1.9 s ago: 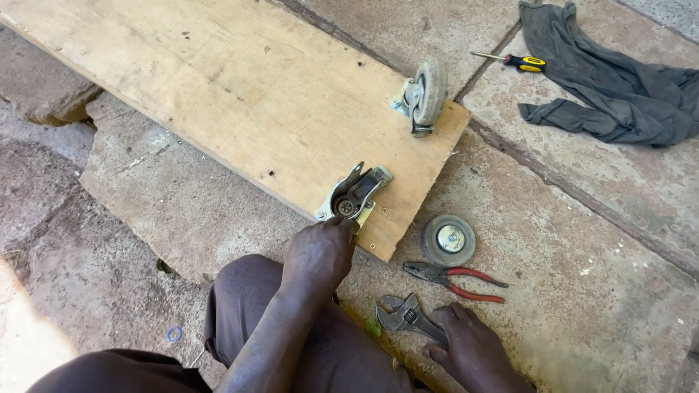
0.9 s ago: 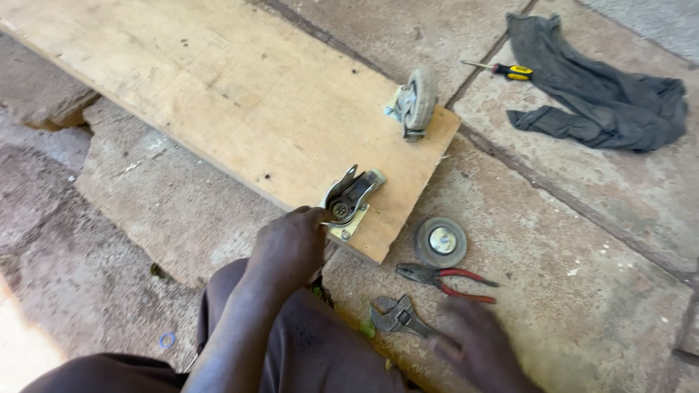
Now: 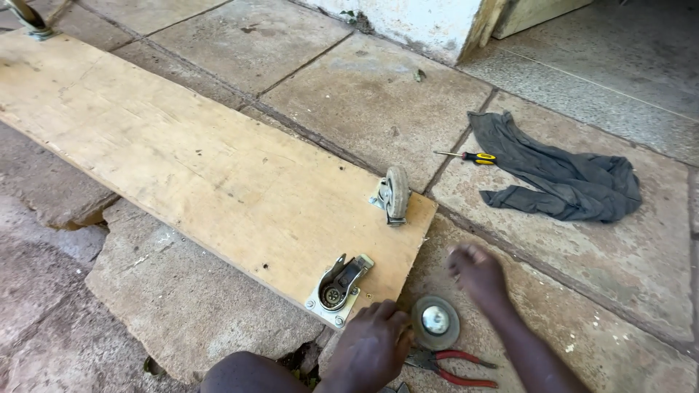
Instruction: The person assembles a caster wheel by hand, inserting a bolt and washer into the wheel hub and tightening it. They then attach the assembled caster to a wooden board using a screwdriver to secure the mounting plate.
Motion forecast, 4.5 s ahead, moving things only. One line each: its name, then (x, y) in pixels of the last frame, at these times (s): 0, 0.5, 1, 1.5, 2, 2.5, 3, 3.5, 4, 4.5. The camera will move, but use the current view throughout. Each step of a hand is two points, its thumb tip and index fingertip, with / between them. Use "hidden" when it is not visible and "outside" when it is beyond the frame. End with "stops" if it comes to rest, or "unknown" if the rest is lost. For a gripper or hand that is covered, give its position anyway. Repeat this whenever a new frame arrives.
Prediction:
yellow and black screwdriver: (471, 157) (471, 157) (473, 156) (504, 162) (277, 331) (218, 372) (230, 354) (227, 357) (231, 352) (207, 337)
metal caster bracket without wheel: (339, 289) (339, 289) (339, 289) (339, 289) (339, 289) (338, 302) stops
left hand: (413, 329)/(406, 329) (411, 304)/(397, 310) (409, 305)/(406, 308) (413, 307)/(402, 307) (334, 326)/(343, 332) (316, 309)/(318, 302) (317, 292)/(320, 286) (319, 300)/(325, 292) stops
right hand: (455, 250)/(448, 251) (454, 181)/(469, 162) (476, 171)/(481, 170) (528, 172)/(525, 169) (376, 265)/(373, 246) (285, 299)/(319, 285) (298, 245)/(308, 275) (306, 239)/(305, 277) (312, 240)/(312, 273) (294, 246)/(310, 272)

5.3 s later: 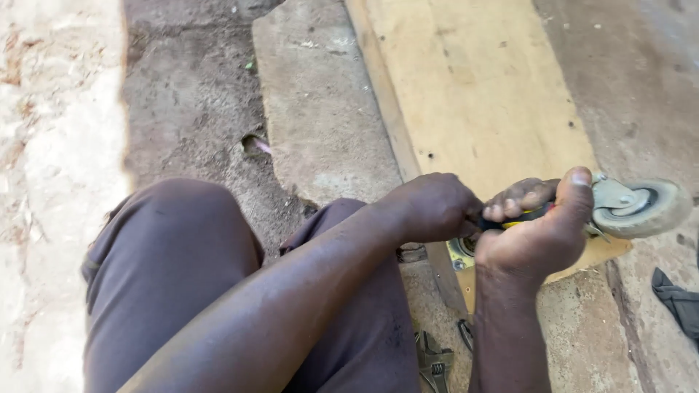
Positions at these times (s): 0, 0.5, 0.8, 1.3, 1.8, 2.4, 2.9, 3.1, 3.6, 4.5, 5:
yellow and black screwdriver: (502, 221) (504, 219) (513, 224) (518, 228) (499, 217) (506, 224) (497, 226) (507, 236) (517, 221) (524, 241) (517, 218)
metal caster bracket without wheel: (465, 248) (477, 245) (475, 247) (482, 245) (485, 249) (473, 242) (475, 247) (477, 245) (488, 245) (474, 250) (466, 244)
left hand: (470, 232)/(467, 226) (476, 233)/(470, 226) (477, 235)/(468, 230) (472, 233)/(463, 229) (470, 231)/(454, 227) (466, 227)/(455, 228) (461, 233)/(453, 229) (465, 233)/(457, 230) (468, 233)/(457, 228) (472, 240)/(457, 235) (469, 229)/(454, 226)
right hand: (578, 176)/(533, 204) (565, 168)/(519, 172) (616, 167)/(544, 195) (600, 178)/(557, 175) (546, 171)/(505, 207) (608, 172)/(540, 203) (544, 183)/(497, 205) (604, 177)/(527, 188) (555, 176)/(544, 216) (623, 193)/(554, 207) (567, 156)/(526, 166)

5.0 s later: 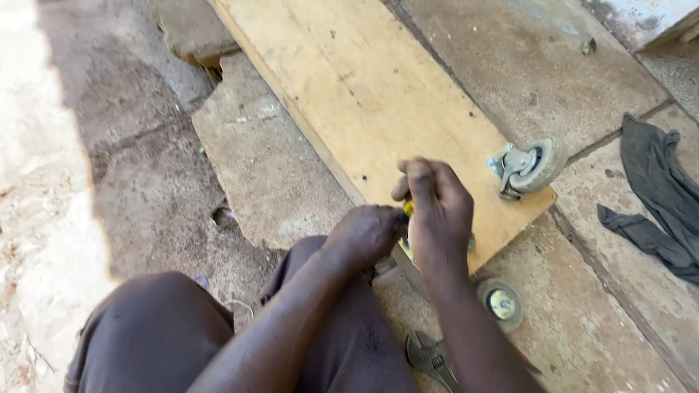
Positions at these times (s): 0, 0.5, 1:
right hand: (415, 156)/(400, 171) (404, 150)/(385, 171) (402, 180)/(405, 210)

